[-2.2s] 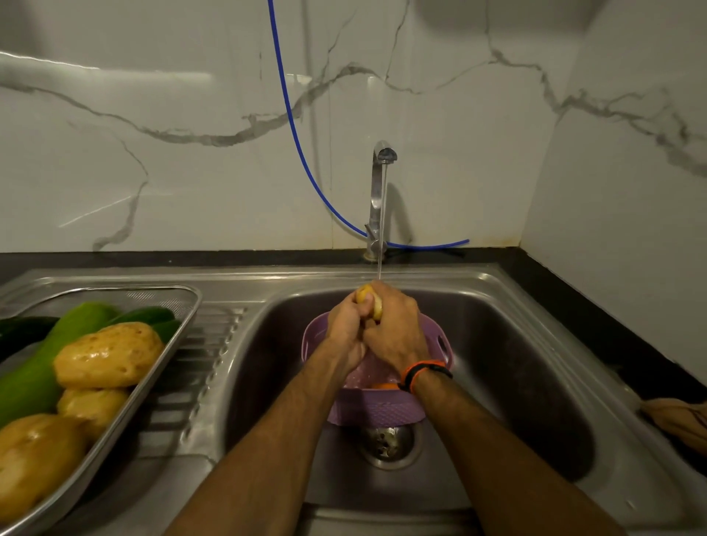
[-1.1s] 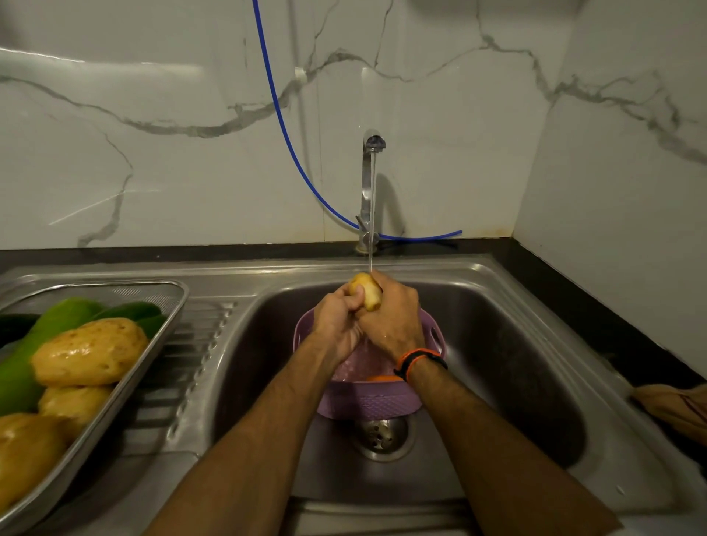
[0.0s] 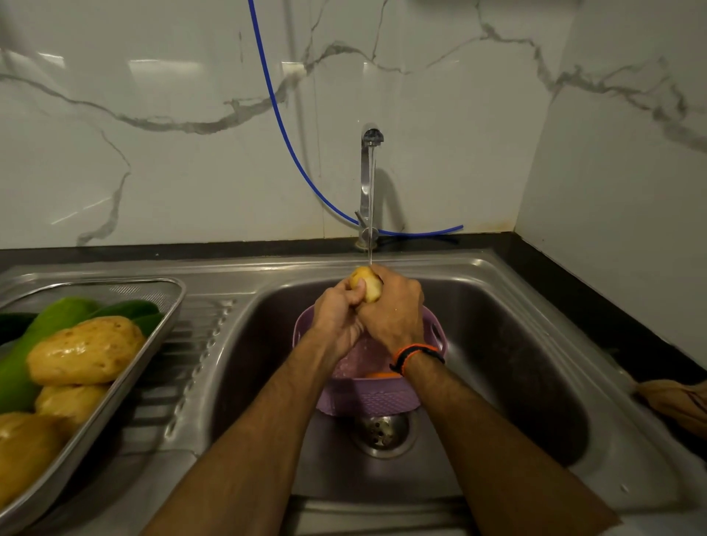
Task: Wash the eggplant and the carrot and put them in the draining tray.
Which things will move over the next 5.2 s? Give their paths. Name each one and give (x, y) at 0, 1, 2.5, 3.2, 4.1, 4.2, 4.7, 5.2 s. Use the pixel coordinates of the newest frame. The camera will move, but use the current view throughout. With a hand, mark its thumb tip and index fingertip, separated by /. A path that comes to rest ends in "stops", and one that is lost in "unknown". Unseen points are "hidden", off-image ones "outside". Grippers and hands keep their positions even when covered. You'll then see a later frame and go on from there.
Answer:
small yellow potato: (366, 285) (365, 287) (365, 292) (370, 284) (348, 274) (344, 274) (352, 280) (368, 280)
left hand: (363, 286)/(368, 278) (373, 297)/(377, 279) (367, 286)/(370, 286) (354, 279)/(363, 281) (360, 283)/(355, 264) (354, 277)/(359, 269) (364, 281)/(357, 260) (361, 273)/(358, 260)
right hand: (358, 294)/(362, 274) (362, 300)/(357, 282) (354, 310)/(354, 282) (353, 290)/(367, 265) (335, 252)/(334, 262) (348, 250)/(339, 260) (344, 251)/(341, 262) (345, 250)/(337, 267)

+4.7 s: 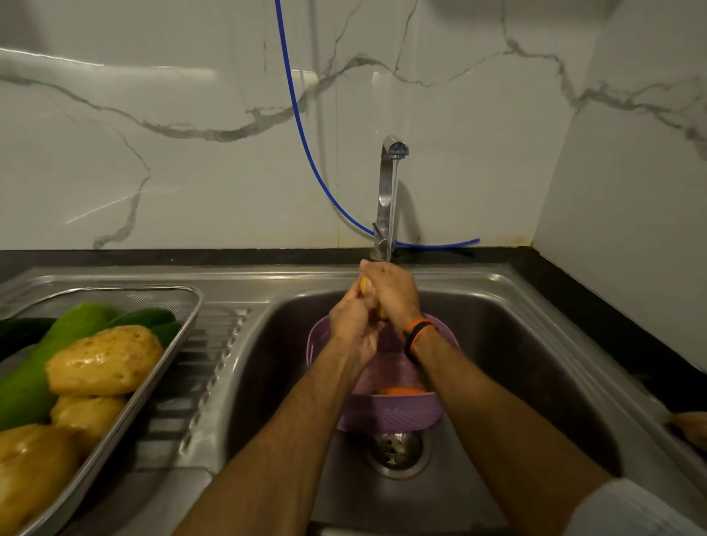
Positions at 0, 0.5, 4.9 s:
small yellow potato: (369, 293) (385, 293) (377, 293)
left hand: (381, 294)/(374, 273) (379, 286)/(376, 273) (374, 284)/(387, 281)

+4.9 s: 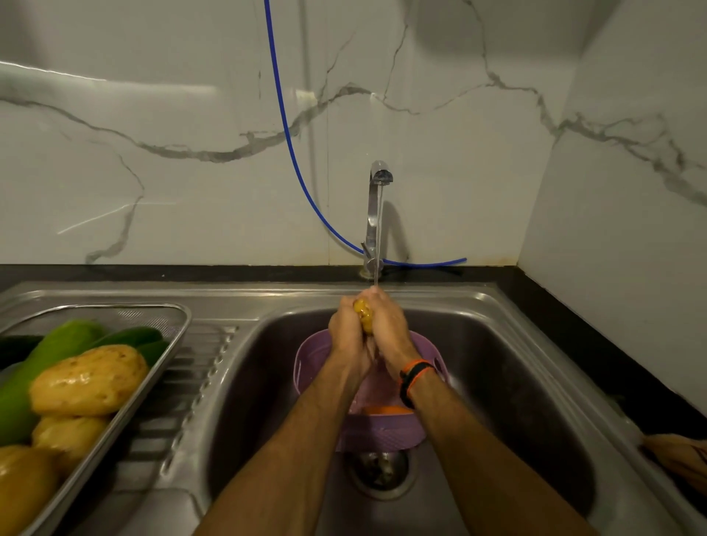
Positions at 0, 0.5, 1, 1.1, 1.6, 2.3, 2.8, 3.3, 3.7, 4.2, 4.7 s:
small yellow potato: (363, 313) (380, 316) (312, 324) (301, 335) (299, 288) (251, 301) (216, 311) (179, 314) (150, 316) (116, 318) (116, 318)
left hand: (361, 304)/(373, 301) (361, 289)/(391, 295) (345, 344)/(335, 333) (318, 352)/(317, 345) (303, 310)/(315, 288) (310, 399)/(310, 389) (234, 332)/(213, 299) (162, 319)/(103, 278) (149, 310)/(125, 273) (328, 371)/(317, 346) (373, 405)/(374, 396)

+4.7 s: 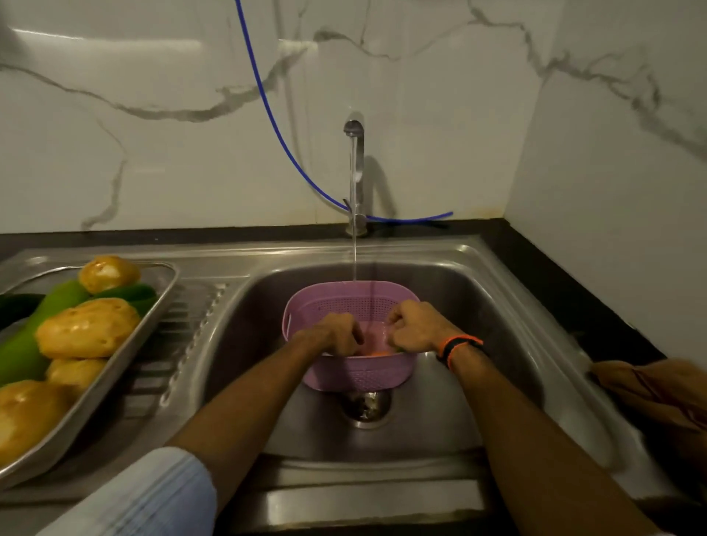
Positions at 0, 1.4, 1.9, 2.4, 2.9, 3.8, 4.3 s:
smooth dark green cucumber: hidden (356, 354) (350, 312) (364, 298) (359, 294) (352, 285) (340, 289)
slender purple eggplant: hidden (359, 344) (339, 291) (339, 283) (325, 285) (308, 274) (295, 278)
left hand: (357, 350)/(360, 344) (338, 353)/(346, 340) (345, 314)/(345, 296) (346, 291)/(359, 302) (328, 296)/(340, 296) (338, 265)/(322, 276) (335, 270)/(321, 287)
right hand: (394, 337)/(388, 329) (380, 343)/(387, 335) (366, 311)/(366, 316) (358, 291)/(359, 288) (351, 267)/(340, 276) (360, 249)/(361, 261) (362, 243)/(349, 257)

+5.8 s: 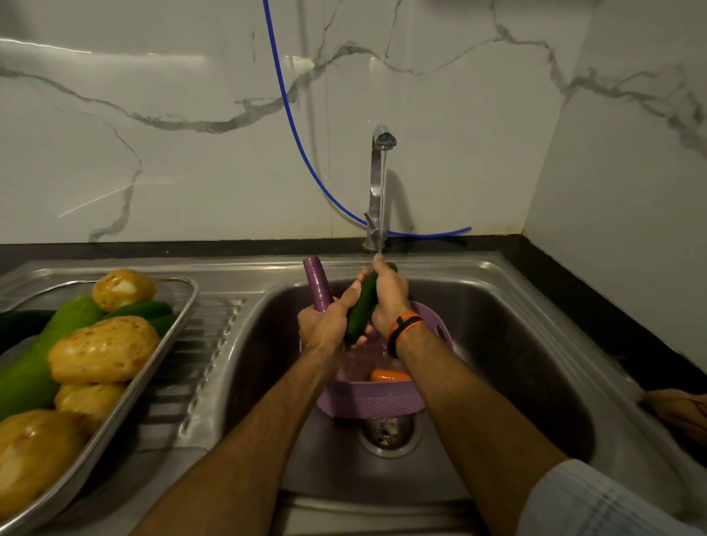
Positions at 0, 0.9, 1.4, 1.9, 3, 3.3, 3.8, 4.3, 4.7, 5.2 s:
smooth dark green cucumber: (366, 303) (374, 287) (358, 321) (370, 296) (363, 303) (360, 297) (369, 301) (385, 295) (382, 291) (366, 293)
slender purple eggplant: (321, 296) (367, 372) stops
left hand: (359, 286)/(351, 305) (368, 296)/(357, 292) (358, 288)/(345, 281) (370, 317)/(357, 317) (367, 330)/(365, 331) (364, 325)/(365, 329) (369, 334)/(369, 332) (381, 322)/(374, 322) (375, 317)/(361, 304) (361, 328)/(365, 330)
right hand: (372, 259)/(365, 270) (396, 263)/(403, 275) (344, 282)/(351, 273) (369, 262)/(380, 263) (367, 253)/(364, 261) (358, 257)/(365, 254) (378, 251)/(371, 259) (367, 272)/(372, 276) (362, 279)/(375, 286) (357, 254)/(375, 255)

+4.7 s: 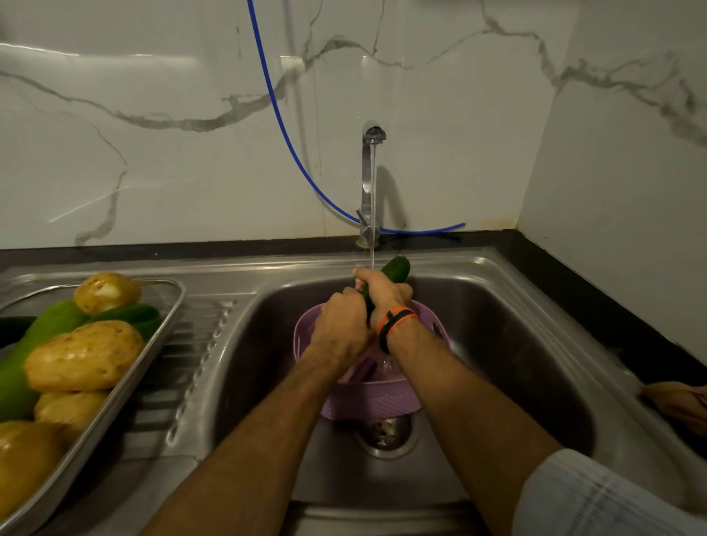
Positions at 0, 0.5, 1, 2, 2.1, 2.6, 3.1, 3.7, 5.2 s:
smooth dark green cucumber: (377, 288) (360, 291) (363, 300) (350, 308) (354, 308) (372, 289) (356, 294) (359, 291) (359, 287)
left hand: (369, 315)/(356, 302) (355, 327)/(359, 328) (358, 343)/(359, 338) (354, 292)/(315, 271) (356, 292)/(318, 270) (369, 321)/(354, 306) (365, 310)/(354, 314) (365, 317)/(358, 323) (350, 321)/(333, 304)
right hand: (356, 277)/(369, 284) (350, 252)/(369, 252) (371, 251)/(366, 262) (350, 277)/(355, 277) (338, 283)/(349, 272) (388, 258)/(378, 264) (360, 248)/(364, 250) (362, 240)/(362, 244) (379, 279)/(382, 277)

